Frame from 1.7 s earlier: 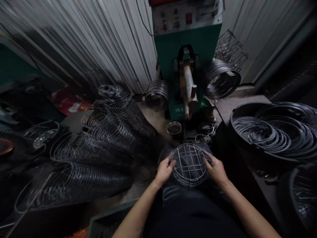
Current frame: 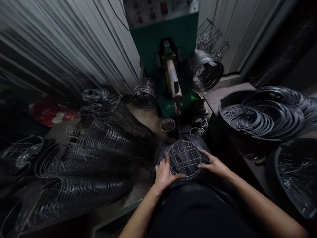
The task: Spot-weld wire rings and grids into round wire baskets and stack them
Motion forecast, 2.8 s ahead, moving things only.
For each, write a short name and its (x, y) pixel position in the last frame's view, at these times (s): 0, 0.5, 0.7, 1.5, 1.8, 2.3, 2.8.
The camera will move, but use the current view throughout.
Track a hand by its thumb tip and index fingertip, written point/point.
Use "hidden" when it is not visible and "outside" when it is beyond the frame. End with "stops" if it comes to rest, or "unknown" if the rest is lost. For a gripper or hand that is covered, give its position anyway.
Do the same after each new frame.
round wire grid basket: (184, 160) (184, 160) (184, 160) (180, 176) (179, 168) (182, 134) (183, 133)
small dark hand tool: (205, 157) (203, 142) (210, 144) (219, 161) (219, 162) (199, 135) (190, 132)
left hand: (183, 174)/(167, 152) (173, 140)/(167, 135) (187, 135)/(184, 141) (177, 173)/(175, 163) (172, 170)/(168, 154) (181, 142)/(176, 126) (182, 140)/(179, 125)
right hand: (200, 162)/(198, 148) (200, 141)/(200, 139) (208, 140)/(208, 138) (212, 159)/(211, 156) (215, 160)/(214, 160) (195, 143)/(195, 138) (186, 135)/(184, 134)

